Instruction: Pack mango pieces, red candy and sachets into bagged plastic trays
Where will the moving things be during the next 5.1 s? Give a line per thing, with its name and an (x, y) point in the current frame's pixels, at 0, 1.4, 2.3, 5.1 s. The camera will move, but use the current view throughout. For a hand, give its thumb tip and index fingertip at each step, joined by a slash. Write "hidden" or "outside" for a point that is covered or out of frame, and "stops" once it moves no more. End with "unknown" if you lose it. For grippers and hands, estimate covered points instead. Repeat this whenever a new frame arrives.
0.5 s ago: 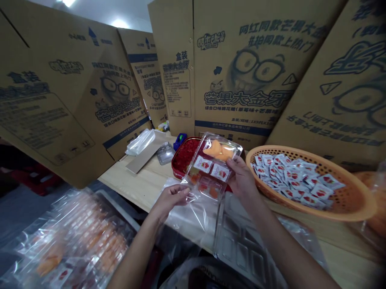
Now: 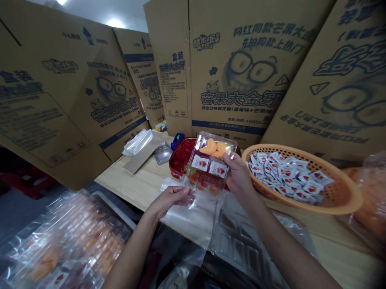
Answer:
filled clear plastic tray: (210, 165) (197, 184) (172, 235) hidden
clear plastic bag: (193, 217) (190, 208) (172, 246) hidden
left hand: (188, 189)/(193, 194) (181, 183)/(185, 181) (151, 212)/(157, 192) unknown
right hand: (223, 155)/(224, 150) (210, 167)/(215, 147) unknown

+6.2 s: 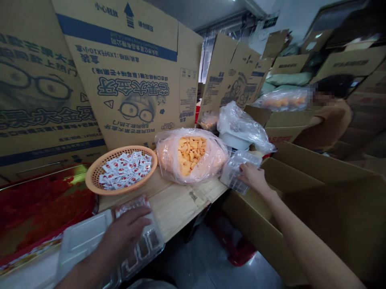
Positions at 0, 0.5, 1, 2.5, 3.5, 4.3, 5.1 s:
small stack of empty clear trays: (240, 171) (237, 173) (238, 172) (139, 237) (132, 232) (145, 234) (143, 240)
clear compartment tray: hidden hidden hidden hidden hidden (146, 234) (137, 225)
left hand: (139, 227)/(152, 223) (226, 196)/(235, 189) (228, 198)/(238, 187) (118, 213)/(127, 201) (132, 278)/(137, 239) outside/(147, 251) (128, 224)/(128, 213)
right hand: (238, 174)/(240, 171) (233, 178)/(235, 175) (238, 168)/(240, 166) (153, 198)/(155, 194) unknown

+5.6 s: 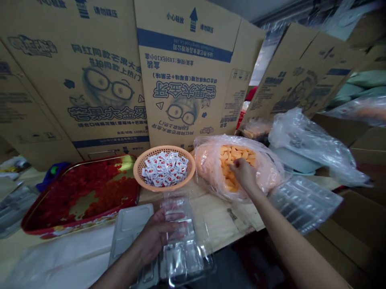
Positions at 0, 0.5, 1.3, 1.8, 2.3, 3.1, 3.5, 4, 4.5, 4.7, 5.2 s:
clear compartment tray: (183, 237) (179, 227) (165, 232) (136, 241) (112, 236) (43, 244) (44, 241) (40, 243) stops
orange mango piece: hidden (183, 205) (158, 202) (130, 213) (107, 212) (10, 237) (10, 234) (8, 235) (6, 236) stops
orange mango piece: hidden hidden (210, 168) (140, 215) (116, 207) (30, 223) (29, 220) (26, 221) (23, 222) stops
orange gummy candy: hidden hidden hidden hidden hidden hidden hidden (57, 229) (37, 258) (31, 262) (32, 263)
orange gummy candy: hidden hidden hidden hidden hidden hidden hidden hidden (15, 253) (17, 254) (28, 248)
left hand: (181, 225)/(178, 206) (185, 226)/(181, 206) (156, 228)/(156, 207) (121, 244)/(131, 215) (100, 240)/(109, 216) (15, 264)/(19, 240) (19, 256)/(17, 238) (20, 255)/(21, 236) (18, 256)/(21, 234) (18, 255)/(20, 234) (15, 257)/(17, 236)
right hand: (230, 165)/(233, 166) (184, 193)/(183, 194) (211, 171)/(213, 165) (139, 202)/(146, 210) (120, 214)/(115, 218) (117, 206)/(112, 205) (89, 202)/(95, 197) (55, 222)/(63, 215) (12, 257)/(16, 253) (14, 255)/(15, 256) (21, 247)/(18, 251)

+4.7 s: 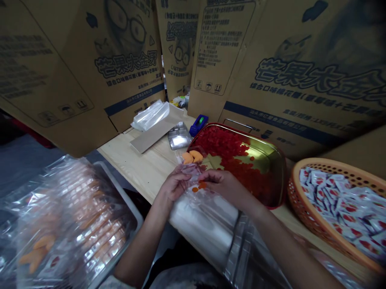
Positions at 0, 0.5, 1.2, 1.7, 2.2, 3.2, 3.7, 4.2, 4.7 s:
clear compartment tray: (199, 179) (200, 179) (201, 180) (198, 178) (199, 178) (202, 180) (215, 182) (248, 204) (281, 221)
orange mango piece: (187, 158) (187, 158) (187, 158) (184, 158) (185, 157) (190, 159) (204, 160) (238, 176) (265, 186)
orange mango piece: (197, 156) (196, 155) (196, 156) (194, 155) (194, 155) (199, 157) (215, 159) (253, 178) (281, 188)
orange gummy candy: (195, 189) (196, 191) (196, 191) (193, 191) (194, 190) (195, 193) (208, 200) (238, 222) (267, 238)
orange gummy candy: (202, 185) (208, 186) (202, 181) (198, 181) (199, 181) (207, 187) (219, 196) (252, 222) (285, 241)
orange gummy candy: hidden hidden (220, 186) (217, 186) hidden hidden (235, 199) (273, 232) (314, 257)
small red candy: hidden hidden hidden hidden (212, 183) (209, 193) (223, 202) (257, 232) (292, 252)
left hand: (191, 178)/(192, 162) (190, 178)/(191, 162) (190, 177)/(190, 162) (187, 177)/(185, 163) (188, 176)/(187, 161) (191, 178)/(192, 165) (202, 181)/(204, 168) (233, 195)/(237, 183) (259, 196)/(265, 194)
right hand: (202, 185)/(199, 183) (206, 182)/(200, 181) (223, 174)/(217, 173) (225, 163)/(221, 163) (213, 179)/(211, 180) (215, 188)/(206, 186) (301, 190)/(293, 188) (324, 213)/(317, 210) (322, 201)/(312, 194)

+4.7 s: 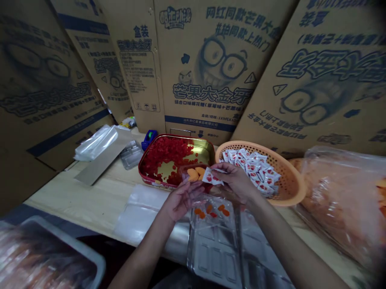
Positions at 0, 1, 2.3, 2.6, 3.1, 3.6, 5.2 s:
clear compartment tray: (205, 195) (200, 195) (170, 196) (165, 196) (166, 199) (150, 185) hidden
orange mango piece: (192, 174) (185, 176) (160, 177) (154, 179) (154, 182) (136, 172) hidden
orange mango piece: (201, 172) (194, 173) (171, 174) (164, 175) (164, 179) (144, 169) hidden
orange gummy candy: (200, 213) (196, 213) (168, 215) (161, 216) (161, 220) (148, 199) hidden
orange gummy candy: (209, 209) (205, 207) (177, 208) (170, 209) (170, 214) (156, 192) hidden
orange gummy candy: (224, 210) (219, 208) (191, 206) (184, 208) (184, 212) (166, 188) hidden
small red candy: (213, 214) (210, 214) (181, 214) (174, 214) (174, 218) (159, 195) hidden
white sachet with red print: (210, 177) (188, 192) (161, 194) (155, 195) (156, 199) (141, 185) hidden
white sachet with red print: (217, 175) (202, 187) (177, 187) (170, 188) (170, 193) (153, 176) hidden
clear plastic tray lid: (214, 247) (214, 247) (214, 247) (211, 237) (185, 203) (209, 228) (214, 228)
left hand: (190, 183)/(194, 180) (179, 180)/(192, 183) (155, 183)/(164, 178) (149, 184)/(158, 178) (151, 188)/(159, 186) (136, 178)/(141, 175) unknown
right hand: (212, 172)/(212, 169) (199, 180)/(199, 179) (215, 198)/(214, 196) (222, 196)/(222, 203) (180, 161)/(187, 173) (210, 178)/(210, 186) (214, 183)/(211, 185)

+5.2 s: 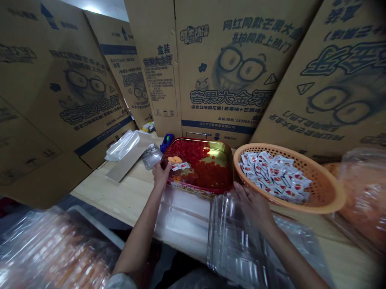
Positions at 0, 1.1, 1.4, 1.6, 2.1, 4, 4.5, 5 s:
clear compartment tray: hidden (189, 172) (189, 172) (189, 172) (189, 172) (187, 169) (187, 166) (201, 186)
orange mango piece: hidden (180, 163) (180, 163) (180, 163) (180, 163) (178, 159) (180, 154) (192, 166)
orange mango piece: hidden (186, 163) (186, 163) (186, 163) (186, 163) (184, 159) (187, 152) (200, 163)
white sachet with red print: hidden (192, 168) (192, 168) (192, 168) (192, 168) (189, 165) (192, 173) (195, 182)
white sachet with red print: hidden (196, 166) (196, 166) (196, 166) (196, 166) (194, 163) (198, 151) (200, 177)
clear plastic tray lid: (236, 229) (250, 244) (247, 243) (246, 243) (242, 244) (236, 229) stops
right hand: (235, 184)/(231, 187) (244, 182)/(244, 195) (245, 182)/(244, 195) (243, 182)/(240, 194) (241, 184)/(237, 193) (200, 165)/(197, 162) (199, 151)/(196, 150) (194, 176)/(191, 174)

